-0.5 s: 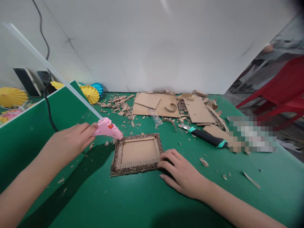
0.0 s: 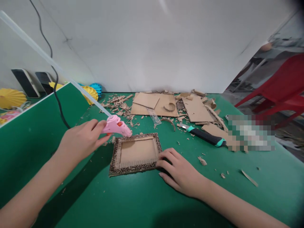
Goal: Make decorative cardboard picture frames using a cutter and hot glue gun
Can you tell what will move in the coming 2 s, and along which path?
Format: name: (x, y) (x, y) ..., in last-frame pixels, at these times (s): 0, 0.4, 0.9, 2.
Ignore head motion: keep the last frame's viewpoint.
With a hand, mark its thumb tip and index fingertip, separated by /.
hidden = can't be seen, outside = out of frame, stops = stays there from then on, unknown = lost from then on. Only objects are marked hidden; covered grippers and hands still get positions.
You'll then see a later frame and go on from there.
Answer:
pink hot glue gun with glue stick: (116, 126) (138, 124) (134, 125) (128, 125)
left hand: (108, 133)/(101, 126) (128, 128)/(128, 121) (123, 128)/(125, 124) (120, 130)/(112, 128)
right hand: (162, 174)/(157, 169) (162, 173)/(157, 168) (163, 173)/(157, 168) (118, 104)/(125, 110)

